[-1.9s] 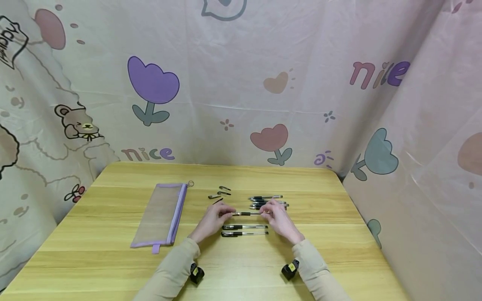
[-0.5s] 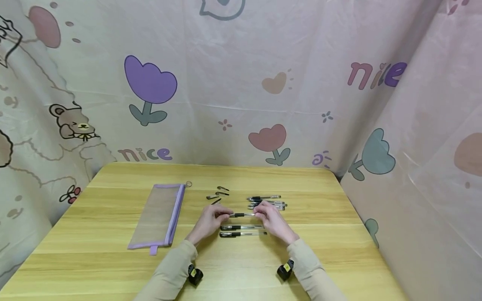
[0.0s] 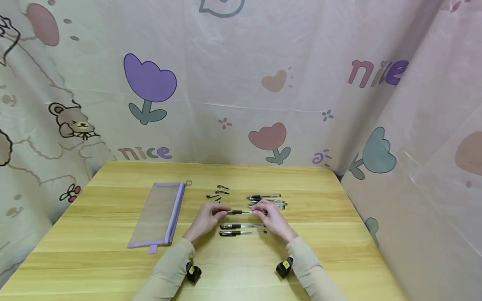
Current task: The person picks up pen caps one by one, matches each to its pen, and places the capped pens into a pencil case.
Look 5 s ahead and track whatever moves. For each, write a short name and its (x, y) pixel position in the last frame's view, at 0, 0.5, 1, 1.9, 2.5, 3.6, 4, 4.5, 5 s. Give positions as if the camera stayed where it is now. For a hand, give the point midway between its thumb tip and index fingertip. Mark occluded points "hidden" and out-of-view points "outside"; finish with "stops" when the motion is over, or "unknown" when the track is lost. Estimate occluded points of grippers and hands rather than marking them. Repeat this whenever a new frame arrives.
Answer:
left hand: (224, 214) (221, 216) (222, 222) (220, 216) (216, 213) (209, 211) stops
right hand: (247, 214) (254, 218) (256, 223) (262, 211) stops

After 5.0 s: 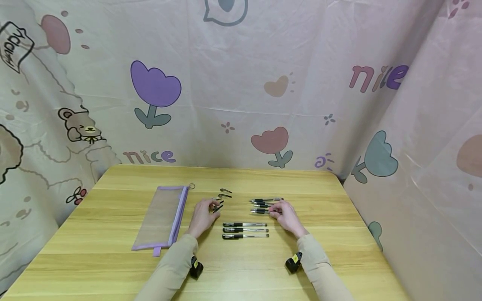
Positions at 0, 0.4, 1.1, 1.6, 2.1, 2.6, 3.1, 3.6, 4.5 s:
clear pen with black grip: (268, 212) (268, 212) (268, 211) (267, 211) (265, 211) (261, 210) stops
clear pen cap with black clip: (218, 208) (218, 208) (219, 208) (219, 210) (222, 211) (231, 211) (235, 212) stops
left hand: (214, 212) (214, 212) (213, 212) (212, 213) (215, 211) (223, 212) (227, 213) stops
right hand: (265, 215) (265, 215) (264, 214) (263, 213) (261, 213) (257, 213) stops

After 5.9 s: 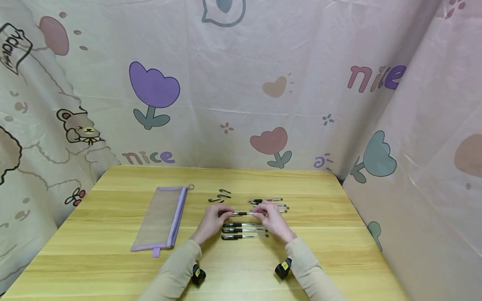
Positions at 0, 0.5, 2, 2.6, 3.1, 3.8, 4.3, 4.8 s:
right hand: (247, 217) (246, 218) (256, 223) (259, 217) (271, 211) stops

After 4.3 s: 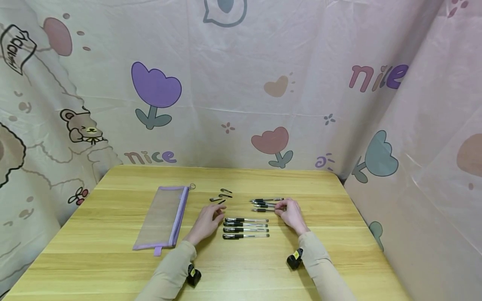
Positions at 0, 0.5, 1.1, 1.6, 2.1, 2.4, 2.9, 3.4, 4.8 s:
clear pen cap with black clip: (221, 202) (221, 202) (221, 202) (221, 202) (219, 203) (220, 203) (219, 203) (220, 204) (231, 209)

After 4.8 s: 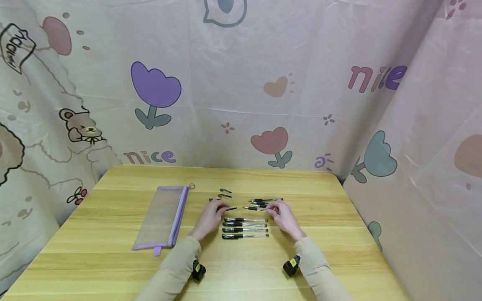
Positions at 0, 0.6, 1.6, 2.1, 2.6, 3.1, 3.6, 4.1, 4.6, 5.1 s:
clear pen with black grip: (261, 209) (258, 209) (256, 209) (258, 209) (256, 210) (254, 210) (252, 211) (252, 212) (253, 209) (249, 208)
right hand: (263, 213) (259, 212) (258, 212) (260, 211) (256, 213) (255, 213) (253, 213) (253, 214) (254, 212) (259, 211)

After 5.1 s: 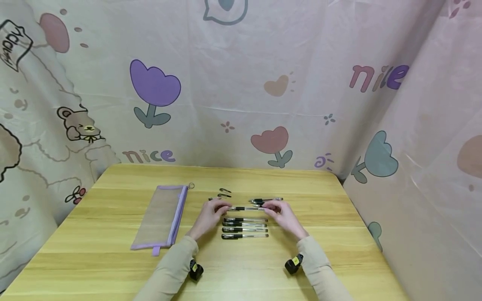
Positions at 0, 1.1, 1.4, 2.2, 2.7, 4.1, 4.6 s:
left hand: (225, 209) (223, 214) (222, 214) (212, 207) (209, 206) (207, 208) (205, 205)
right hand: (259, 211) (259, 220) (258, 220) (273, 207) stops

